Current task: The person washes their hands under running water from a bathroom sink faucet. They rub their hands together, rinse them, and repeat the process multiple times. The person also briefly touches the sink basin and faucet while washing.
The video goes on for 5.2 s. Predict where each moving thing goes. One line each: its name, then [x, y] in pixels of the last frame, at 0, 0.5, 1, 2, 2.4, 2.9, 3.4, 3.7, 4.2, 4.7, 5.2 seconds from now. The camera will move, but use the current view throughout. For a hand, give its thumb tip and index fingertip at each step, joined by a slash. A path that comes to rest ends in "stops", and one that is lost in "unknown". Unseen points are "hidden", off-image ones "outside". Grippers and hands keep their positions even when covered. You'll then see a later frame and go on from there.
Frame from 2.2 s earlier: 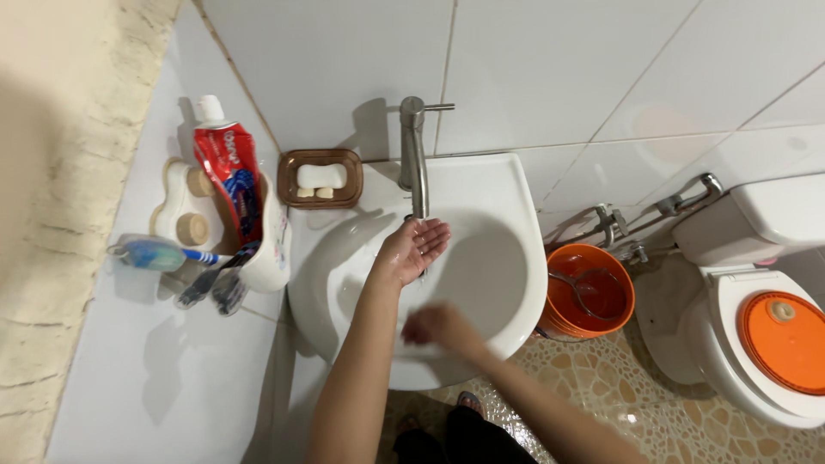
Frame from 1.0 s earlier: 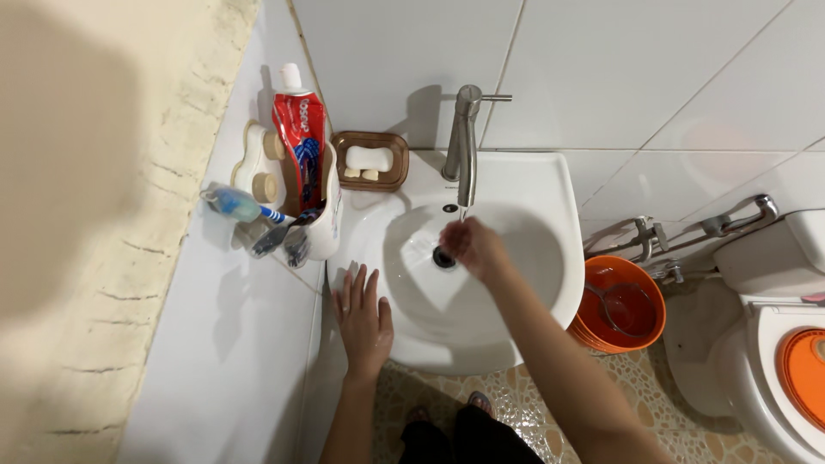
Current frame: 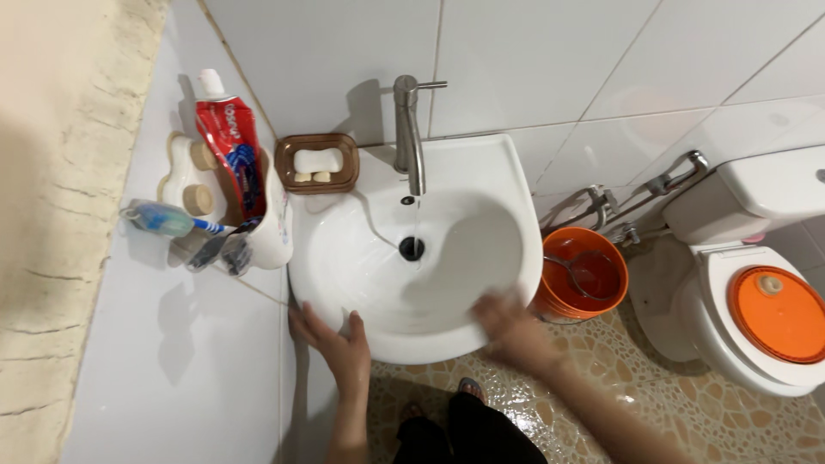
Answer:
left hand: [355, 314]/[303, 302] [356, 310]/[323, 281] [358, 309]/[326, 278] [402, 219]/[403, 214] [394, 178]/[380, 160] [412, 203]/[388, 175] [340, 268]/[330, 244] [330, 274]/[307, 250] [384, 278]/[358, 252] [356, 274]/[342, 245] [353, 272]/[341, 247]
right hand: [487, 345]/[476, 311] [512, 285]/[518, 251] [449, 197]/[482, 146] [429, 182]/[427, 160] [468, 166]/[481, 139] [440, 216]/[441, 211] [365, 235]/[364, 235] [309, 251]/[306, 217] [425, 336]/[424, 314] [405, 303]/[393, 294] [408, 281]/[403, 287]

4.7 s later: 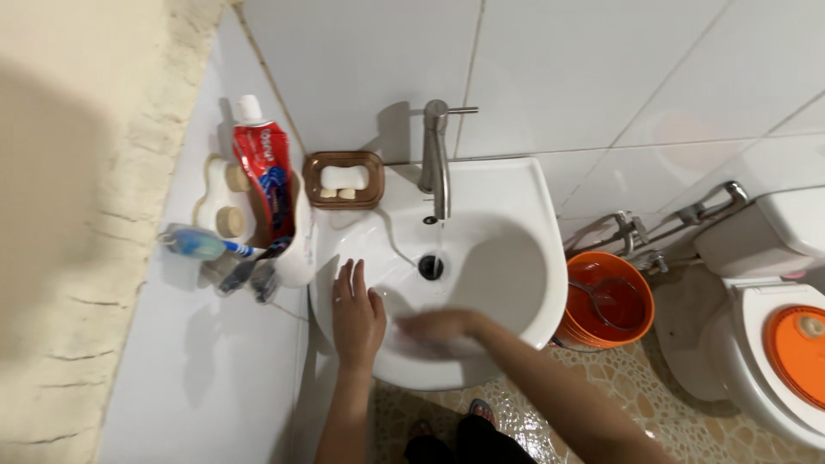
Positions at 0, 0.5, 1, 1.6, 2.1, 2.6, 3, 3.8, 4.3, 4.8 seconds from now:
right hand: [417, 320]/[406, 310] [422, 299]/[416, 304] [463, 280]/[466, 292] [430, 213]/[401, 222] [439, 211]/[419, 212] [439, 216]/[423, 222] [424, 240]/[416, 254] [454, 237]/[442, 238] [527, 246]/[519, 244] [430, 249]/[425, 266]

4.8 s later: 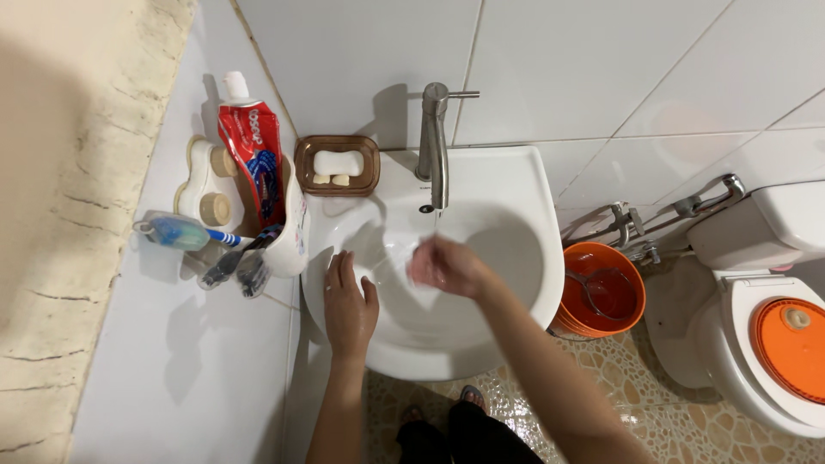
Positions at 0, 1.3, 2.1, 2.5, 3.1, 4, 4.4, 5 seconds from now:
left hand: [364, 280]/[348, 252] [431, 219]/[450, 223] [447, 332]/[422, 304] [434, 327]/[422, 317] [382, 288]/[373, 262] [374, 276]/[361, 253] [378, 280]/[372, 258] [345, 277]/[338, 254]
right hand: [427, 242]/[422, 260] [455, 335]/[448, 312] [448, 235]/[438, 241] [446, 259]/[437, 279] [373, 341]/[372, 316] [425, 236]/[416, 241] [413, 271]/[403, 286] [403, 247]/[388, 250]

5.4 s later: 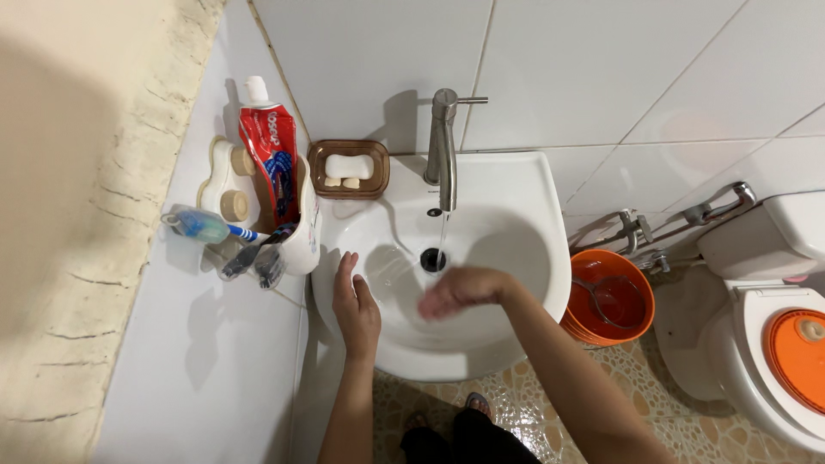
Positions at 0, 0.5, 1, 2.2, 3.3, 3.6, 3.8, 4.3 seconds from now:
left hand: [356, 275]/[349, 252] [359, 276]/[351, 252] [362, 277]/[354, 253] [359, 275]/[350, 252] [360, 274]/[353, 251] [362, 274]/[355, 251] [362, 275]/[354, 252] [375, 271]/[368, 254]
right hand: [436, 296]/[429, 305] [464, 220]/[462, 235] [444, 237]/[432, 246] [448, 223]/[433, 220] [441, 226]/[422, 231] [430, 262]/[417, 275] [402, 340]/[397, 319] [402, 345]/[401, 327]

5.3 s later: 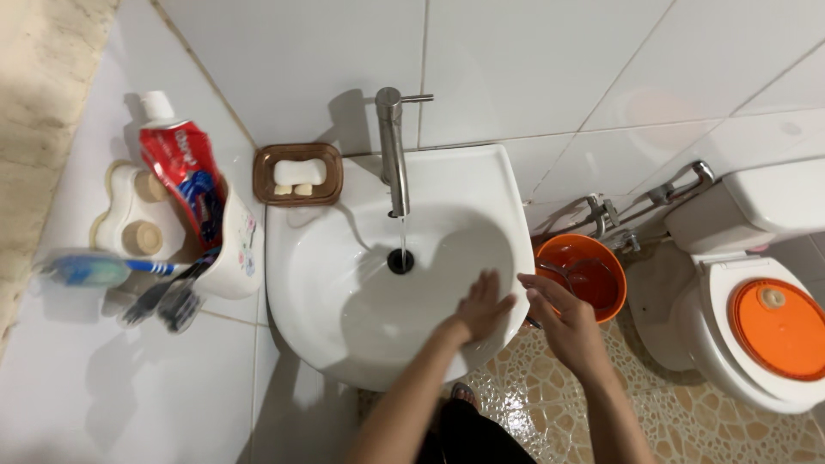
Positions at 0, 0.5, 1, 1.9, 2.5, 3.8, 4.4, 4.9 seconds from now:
left hand: [515, 299]/[494, 273] [347, 308]/[334, 281] [310, 279]/[306, 261] [311, 283]/[303, 263] [309, 284]/[302, 264] [322, 284]/[305, 261] [315, 280]/[299, 259] [315, 281]/[298, 260]
right hand: [533, 295]/[524, 280] [434, 260]/[425, 257] [384, 231]/[371, 241] [494, 222]/[511, 192] [393, 224]/[407, 196] [452, 344]/[451, 329] [372, 291]/[356, 280] [406, 211]/[399, 220]

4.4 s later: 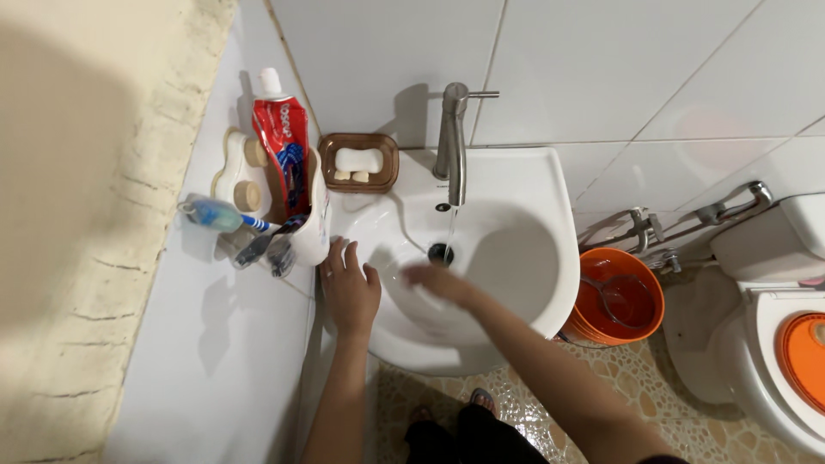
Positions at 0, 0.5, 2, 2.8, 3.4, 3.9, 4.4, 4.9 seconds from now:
left hand: [366, 266]/[353, 244] [365, 266]/[352, 246] [340, 262]/[335, 244] [368, 262]/[364, 243] [434, 192]/[428, 176] [441, 201]/[427, 172] [437, 184]/[449, 193] [441, 240]/[431, 255]
right hand: [412, 283]/[398, 272] [454, 208]/[447, 216] [388, 270]/[374, 274] [464, 221]/[462, 221] [462, 189]/[460, 168] [500, 173]/[515, 148] [529, 303]/[558, 272] [484, 221]/[470, 227]

